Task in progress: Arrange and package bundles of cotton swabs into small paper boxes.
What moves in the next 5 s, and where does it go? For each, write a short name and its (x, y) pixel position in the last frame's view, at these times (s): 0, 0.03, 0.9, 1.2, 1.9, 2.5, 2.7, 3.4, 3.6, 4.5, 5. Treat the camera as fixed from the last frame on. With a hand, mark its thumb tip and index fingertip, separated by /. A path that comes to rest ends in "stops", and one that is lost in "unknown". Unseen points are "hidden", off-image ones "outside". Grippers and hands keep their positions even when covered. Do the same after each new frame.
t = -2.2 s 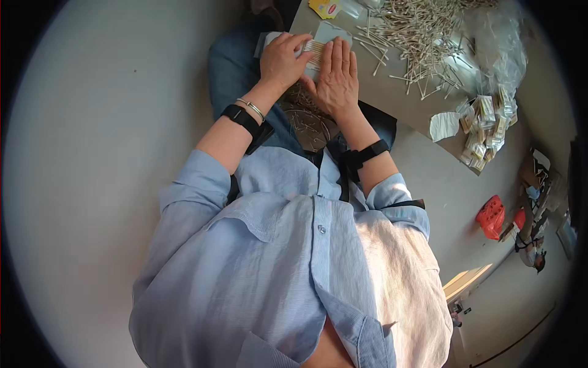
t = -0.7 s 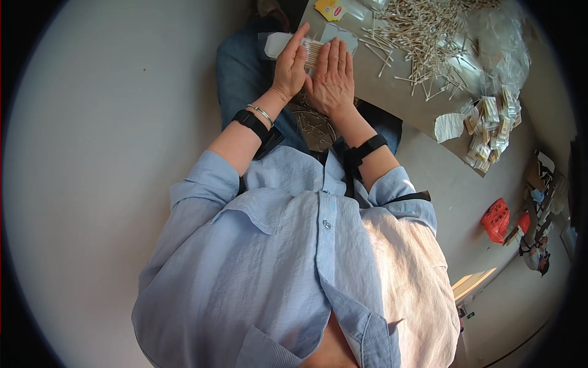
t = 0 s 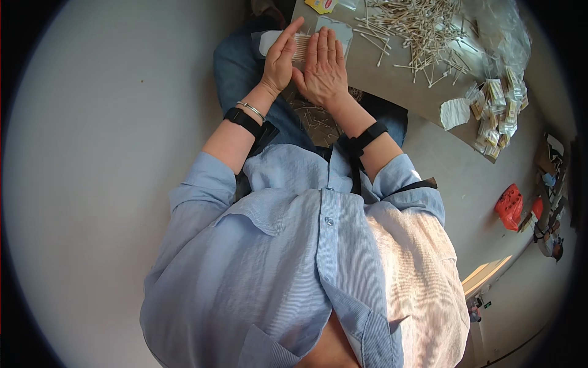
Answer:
row of cotton swabs: (301, 47) (301, 47) (299, 47) (300, 48) (297, 46) (294, 46) (293, 46) (290, 47) (291, 46) (279, 44) (280, 45)
left hand: (294, 38)/(301, 21) (293, 37)/(300, 20) (289, 35)/(300, 20) (287, 35)/(300, 22) (278, 35)/(288, 20) (277, 53)/(285, 17) (275, 56)/(288, 26) (274, 55)/(287, 26) (278, 56)/(291, 29) (271, 26)/(281, 33) (284, 31)/(278, 39)

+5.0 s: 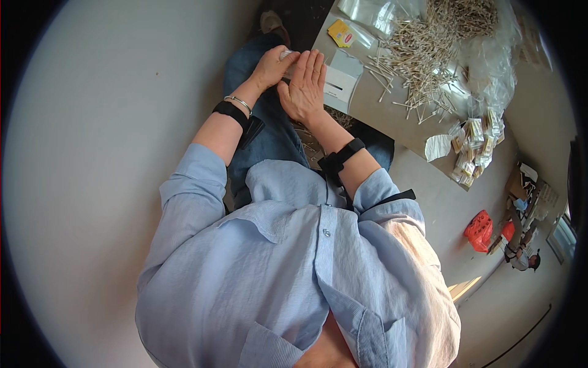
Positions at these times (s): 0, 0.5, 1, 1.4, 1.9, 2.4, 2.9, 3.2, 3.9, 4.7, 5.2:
yellow label card: (341, 33) (341, 33) (341, 31) (348, 58) (329, 99) (328, 99) (332, 93) (316, 75) (306, 71) (301, 70) (296, 70)
right hand: (281, 81)/(307, 53) (336, 46)/(344, 43) (340, 42)/(344, 43) (350, 67)/(352, 62) (332, 106)/(334, 92) (334, 106)/(334, 88) (335, 96)/(340, 86) (322, 72)/(323, 67) (316, 66)/(319, 63) (314, 66)/(322, 60) (310, 65)/(317, 60)

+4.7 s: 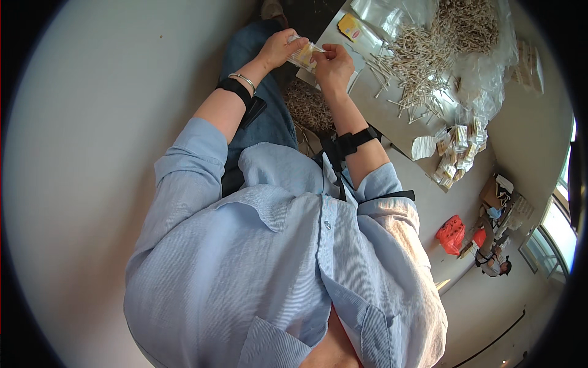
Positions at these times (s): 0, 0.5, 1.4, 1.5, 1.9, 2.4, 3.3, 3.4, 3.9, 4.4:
row of cotton swabs: hidden hidden (368, 65) (365, 66) (345, 80) (349, 75) stops
left hand: (308, 41)/(297, 44) (307, 41)/(296, 44) (304, 41)/(299, 22) (320, 62)/(325, 44) (342, 84)/(352, 65) (340, 70)/(343, 64) (333, 78)/(342, 62) (334, 78)/(343, 61) (339, 78)/(345, 55) (340, 79)/(346, 58)
right hand: (316, 53)/(324, 49) (313, 52)/(320, 48) (365, 75)/(377, 69) (366, 78)/(374, 74) (350, 89)/(354, 85) (355, 86)/(362, 78) (360, 87)/(359, 81) (356, 86)/(354, 81) (370, 93)/(378, 82) (358, 82)/(368, 70)

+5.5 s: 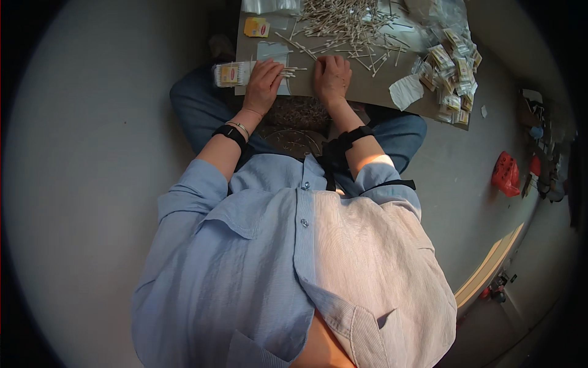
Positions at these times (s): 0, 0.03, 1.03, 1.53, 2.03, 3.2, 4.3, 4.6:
row of cotton swabs: (289, 72) (289, 71) (288, 69) (287, 69) (279, 64) (279, 64) (291, 68) (291, 67)
right hand: (318, 63)/(320, 61) (316, 63)/(317, 61) (308, 56)/(307, 53) (314, 63)/(315, 61) (285, 51)/(290, 50) (277, 56)/(272, 52) (310, 58)/(310, 54) (308, 57)/(308, 54)

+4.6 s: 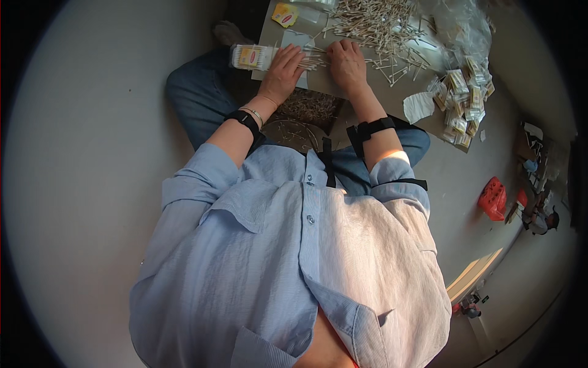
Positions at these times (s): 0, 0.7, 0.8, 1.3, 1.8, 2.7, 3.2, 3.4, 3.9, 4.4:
row of cotton swabs: (312, 60) (311, 65) (311, 64) (310, 63) (313, 63) (310, 61) (308, 60) (309, 61) (311, 61) (297, 60)
left hand: (301, 69)/(305, 53) (301, 71)/(304, 56) (302, 71)/(305, 55) (301, 70)/(304, 50) (303, 69)/(305, 51) (303, 69)/(301, 47) (302, 69)/(299, 44) (302, 69)/(302, 46) (302, 69)/(303, 46) (290, 67)/(291, 39)
right hand: (331, 53)/(331, 51) (323, 41)/(329, 38) (329, 41)/(331, 38) (323, 59)/(320, 51) (358, 78)/(358, 68) (342, 59)/(345, 55) (325, 63)/(319, 51) (321, 70)/(316, 52) (316, 68)/(334, 45) (305, 75)/(319, 47)

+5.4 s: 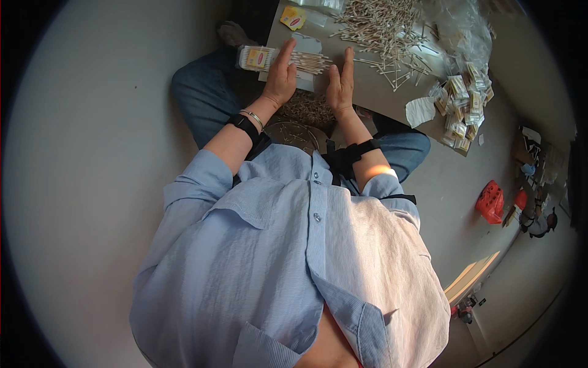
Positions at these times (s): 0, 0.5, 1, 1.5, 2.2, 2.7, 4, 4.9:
row of cotton swabs: (311, 63) (308, 60) (306, 59) (297, 62) (296, 65) (300, 61) (301, 64) (305, 64)
left hand: (293, 64)/(295, 41) (302, 59)/(302, 39) (298, 54)/(301, 37) (285, 50)/(287, 36) (287, 54)/(291, 41) (283, 49)/(287, 36) (287, 55)/(291, 40) (294, 58)/(289, 42)
right hand: (328, 68)/(345, 48) (317, 62)/(327, 43) (316, 57)/(323, 39) (290, 86)/(309, 54) (290, 89)/(305, 56) (303, 78)/(315, 50) (313, 69)/(313, 65) (316, 60)/(314, 55)

